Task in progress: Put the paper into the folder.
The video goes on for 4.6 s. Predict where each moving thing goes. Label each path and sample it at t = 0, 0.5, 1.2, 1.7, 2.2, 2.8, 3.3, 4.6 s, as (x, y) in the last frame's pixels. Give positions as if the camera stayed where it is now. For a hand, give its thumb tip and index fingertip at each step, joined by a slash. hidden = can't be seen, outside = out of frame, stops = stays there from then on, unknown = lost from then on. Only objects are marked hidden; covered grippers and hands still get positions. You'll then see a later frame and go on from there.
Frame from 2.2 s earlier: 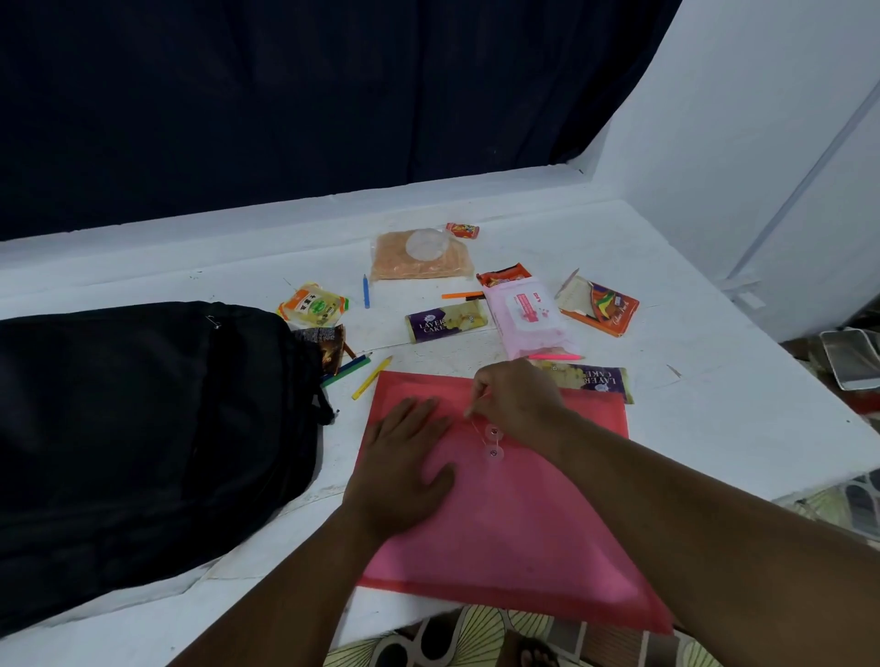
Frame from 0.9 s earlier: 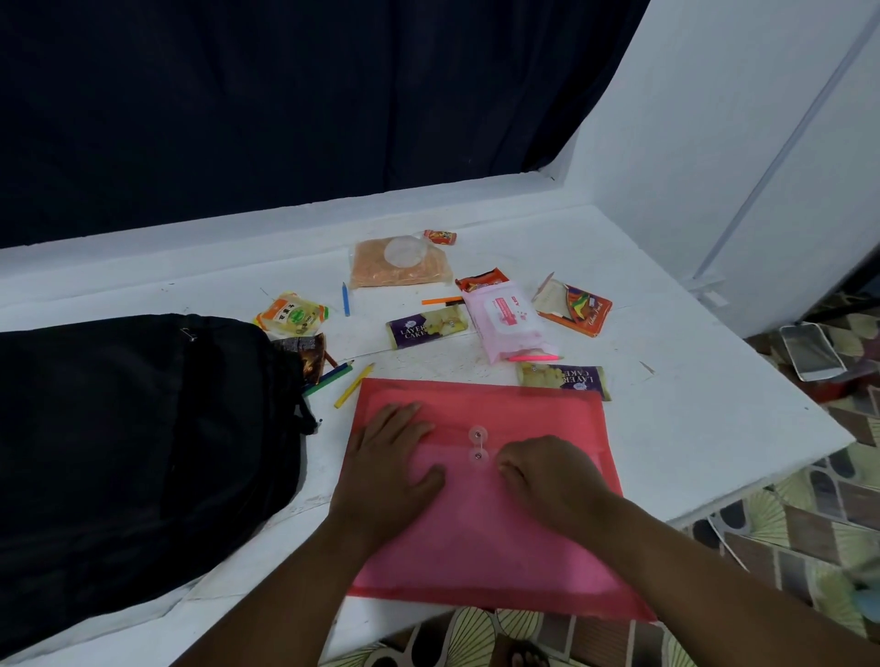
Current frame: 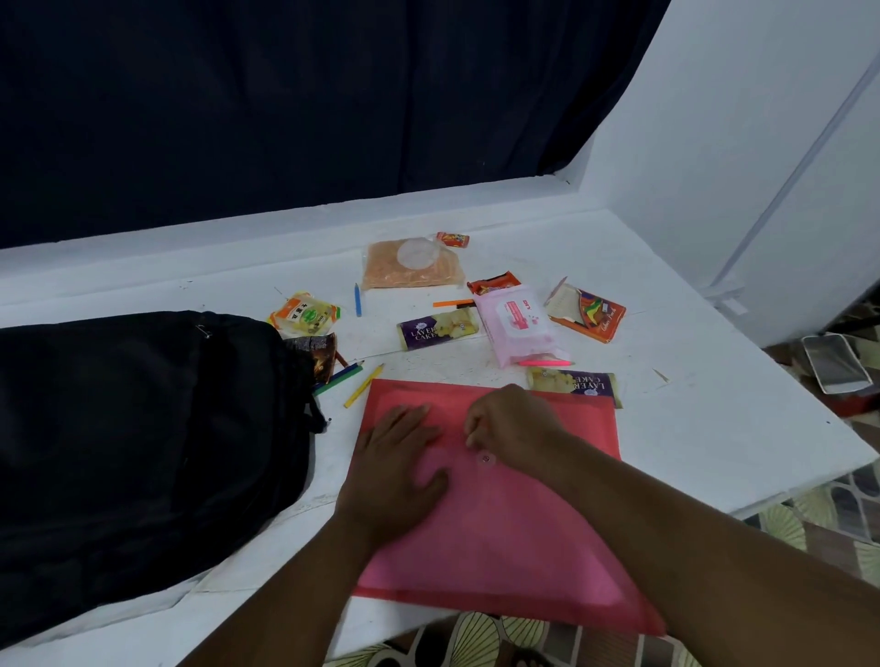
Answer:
left hand: (444, 474)/(438, 433) (443, 473)/(436, 433) (445, 470)/(436, 429) (447, 466)/(437, 422) (446, 469)/(436, 429) (445, 468)/(435, 426) (444, 467)/(434, 427) (426, 455)/(414, 427)
right hand: (485, 438)/(472, 445) (477, 415)/(482, 415) (490, 416)/(494, 418) (510, 456)/(510, 466) (470, 459)/(469, 464) (470, 442)/(484, 448) (498, 449)/(504, 460) (480, 439)/(480, 443)

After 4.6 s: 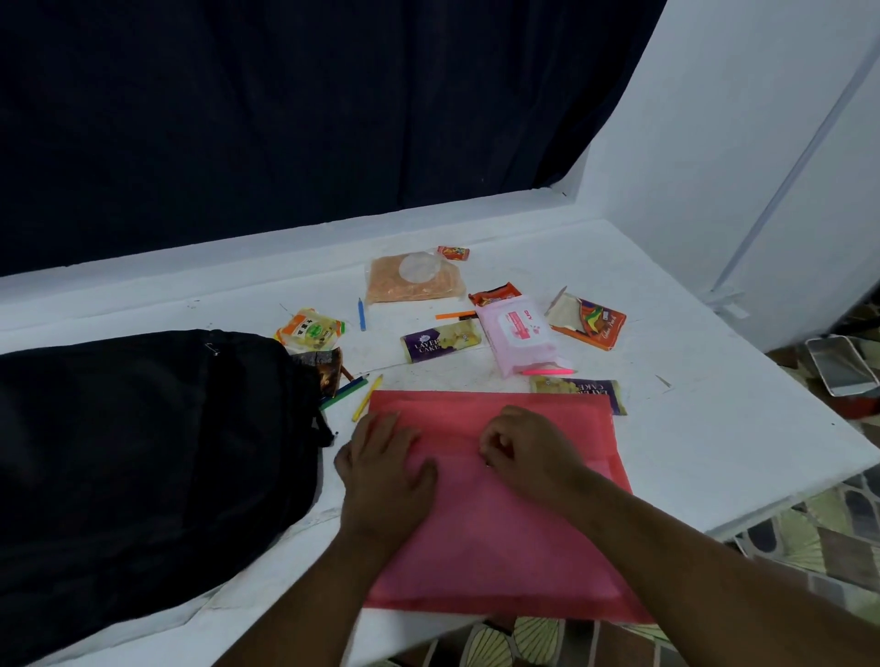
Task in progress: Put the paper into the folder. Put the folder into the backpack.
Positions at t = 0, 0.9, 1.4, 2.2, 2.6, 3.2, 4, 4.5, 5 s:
red plastic envelope folder: (498, 501) (512, 482) (479, 391) (457, 362) (450, 373) (413, 390) (326, 377) (344, 359) (305, 340)
black backpack: (144, 474) (144, 474) (144, 474) (129, 469) (111, 475) (58, 498) (17, 504) (30, 501) (50, 501)
left hand: (432, 466)/(420, 439) (379, 417)/(378, 402) (327, 394)/(319, 359) (226, 443)/(226, 434) (287, 439)/(278, 441) (67, 442)/(80, 406) (184, 460)/(130, 420) (138, 459)/(117, 450) (109, 442)/(94, 423)
right hand: (486, 448)/(486, 453) (594, 430)/(628, 382) (560, 367)/(552, 333) (538, 352)/(531, 328) (532, 357)/(524, 334) (501, 371)/(493, 350) (430, 359)/(425, 326) (431, 327)/(422, 298) (370, 275)/(344, 252)

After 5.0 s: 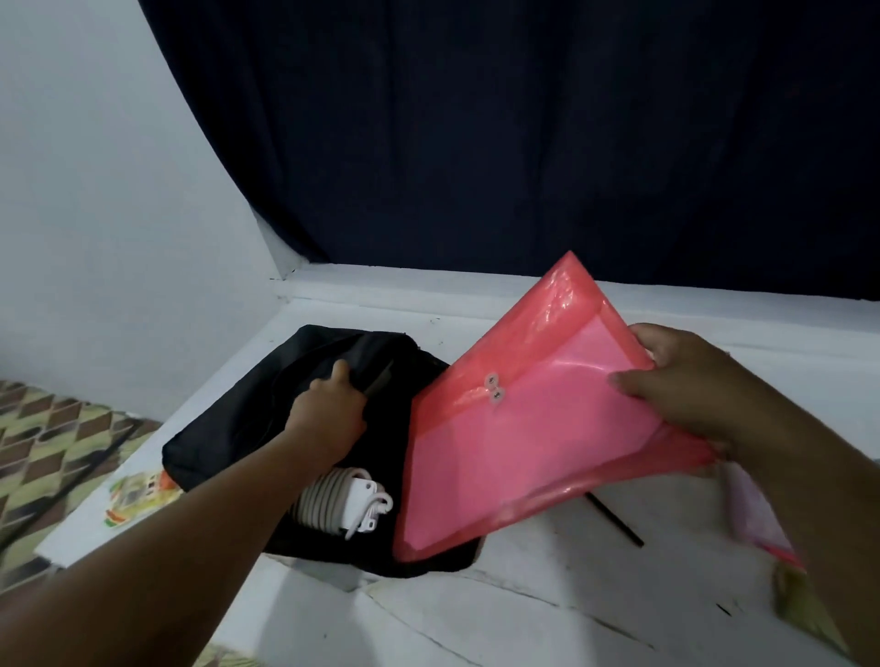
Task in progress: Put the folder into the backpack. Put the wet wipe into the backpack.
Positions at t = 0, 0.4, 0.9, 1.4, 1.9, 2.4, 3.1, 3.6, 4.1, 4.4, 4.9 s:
red plastic envelope folder: (529, 419) (432, 463) (402, 444) (399, 460) (396, 482) stops
black backpack: (309, 440) (317, 443) (334, 450) (335, 456) (324, 453) (323, 455) (343, 462) (343, 462) (339, 457) (336, 471) (341, 466)
pink wet wipes pack: (753, 509) (753, 509) (753, 509) (753, 509) (753, 509) (753, 509) (753, 509) (766, 464) (609, 453) (508, 440) (437, 431)
left hand: (355, 419)/(351, 399) (356, 414)/(350, 405) (362, 417)/(358, 408) (370, 389)/(371, 349) (402, 419)/(375, 394) (449, 511)/(452, 511) (524, 513)/(506, 465) (525, 507)/(506, 467) (448, 459)/(457, 467) (342, 401)/(350, 390) (330, 422)/(315, 355)
right hand: (613, 374)/(594, 343) (491, 473)/(509, 442) (402, 473)/(412, 460) (430, 469)/(437, 451) (474, 503)/(471, 503) (476, 507)/(469, 510) (698, 503)/(772, 470) (733, 492)/(760, 458) (604, 494)/(610, 457) (510, 482)/(512, 442) (443, 469)/(439, 434)

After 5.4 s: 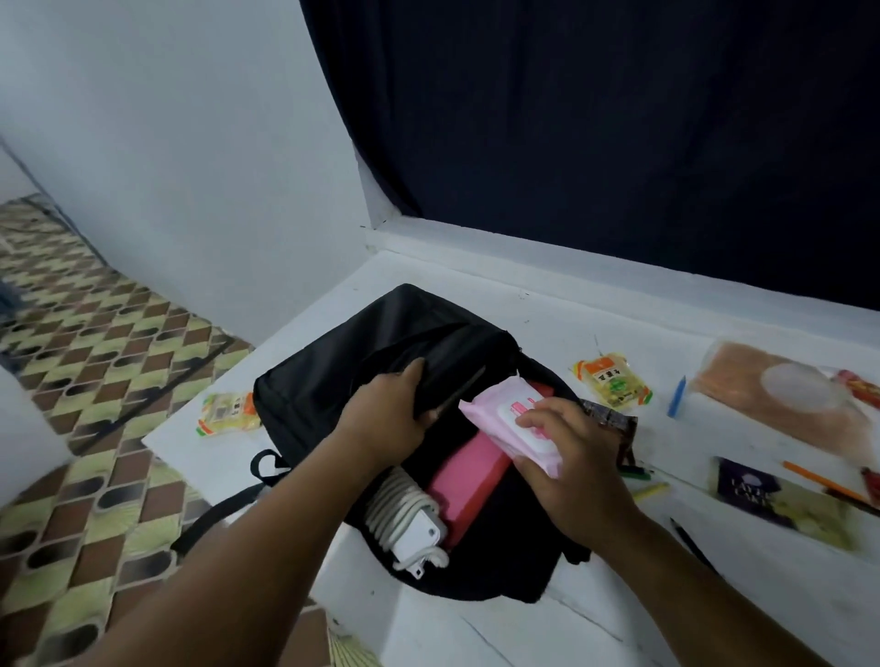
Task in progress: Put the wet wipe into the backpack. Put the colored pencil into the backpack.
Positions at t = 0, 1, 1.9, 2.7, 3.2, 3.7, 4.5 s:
pink wet wipes pack: (518, 422) (427, 378) hidden hidden hidden hidden hidden
left hand: (436, 409)/(423, 349) (372, 348)/(371, 311) (406, 351)/(390, 316) (464, 422)/(457, 377) (489, 422)/(481, 367) (640, 464)/(643, 445) outside
right hand: (518, 459)/(519, 425) (422, 417)/(431, 373) (437, 420)/(432, 388) (536, 494)/(573, 459) (565, 473)/(582, 439) (696, 537)/(713, 511) outside

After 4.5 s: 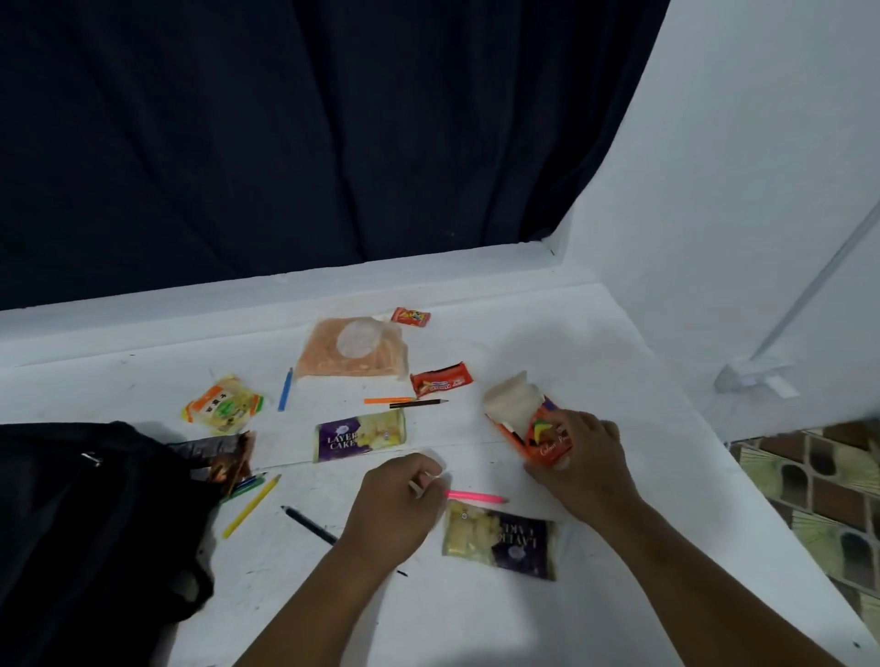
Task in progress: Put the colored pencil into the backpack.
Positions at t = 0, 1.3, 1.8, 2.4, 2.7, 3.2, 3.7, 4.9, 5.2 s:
red colour pencil box: (533, 424) (397, 583) (397, 580) (393, 581) (391, 581) (393, 583) (394, 582) (393, 574) (394, 574)
pink colored pencil: (477, 496) (432, 517) (424, 507) (420, 519) stops
dark brown colored pencil: (417, 403) (417, 403) (417, 403) (417, 403) (417, 403) (417, 403) (417, 403) (414, 420) (401, 481)
left hand: (441, 480)/(441, 487) (356, 561)/(353, 550) (358, 565)/(359, 548) (356, 570)/(357, 552) (357, 573)/(357, 556) (362, 574)/(358, 554) (360, 568)/(353, 551) (356, 563)/(348, 545) (355, 564)/(349, 543)
right hand: (528, 464)/(550, 417) (434, 517)/(435, 507) (416, 504)/(421, 465) (408, 535)/(417, 498) (403, 535)/(411, 505) (415, 526)/(421, 523) (429, 473)/(421, 469) (429, 421)/(428, 415) (410, 449)/(410, 427)

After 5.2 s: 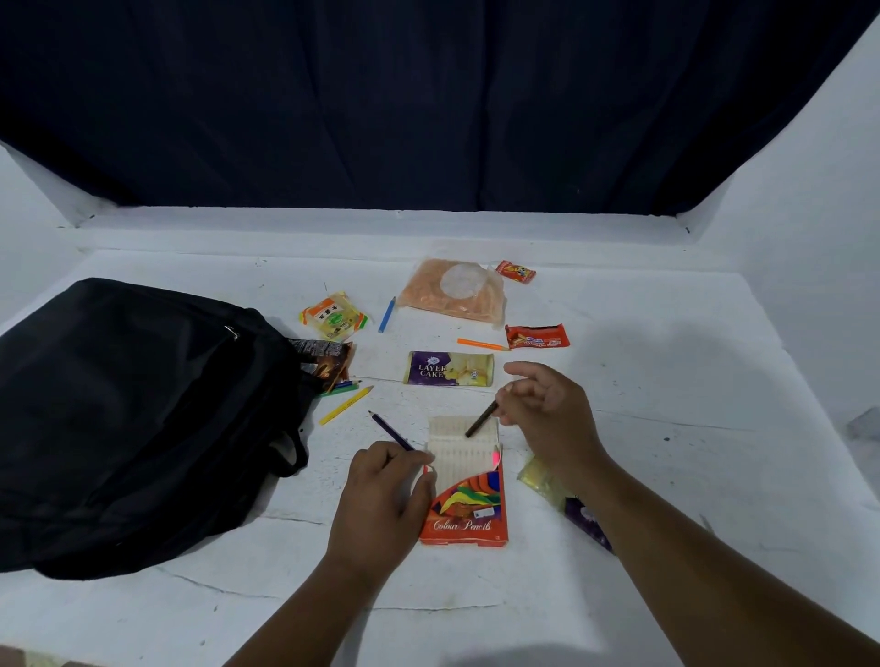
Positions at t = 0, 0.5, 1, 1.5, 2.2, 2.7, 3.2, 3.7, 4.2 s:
dark brown colored pencil: (484, 417) (489, 451) (490, 463) stops
orange colored pencil: (481, 344) (481, 344) (481, 344) (481, 344) (484, 335) (473, 408) (480, 454) (481, 456) (483, 462)
left hand: (430, 476)/(426, 459) (430, 476)/(425, 461) (431, 474)/(426, 463) (428, 475)/(425, 460) (428, 470)/(421, 458) (427, 470)/(422, 457) (428, 473)/(424, 457) (428, 467)/(424, 455) (390, 420)/(383, 421)
right hand: (500, 387)/(503, 368) (483, 432)/(483, 414) (482, 457)/(488, 449) (490, 416)/(487, 414) (499, 348)/(500, 346) (486, 385)/(480, 372) (466, 434)/(470, 408) (477, 462)/(478, 435) (477, 478)/(480, 439)

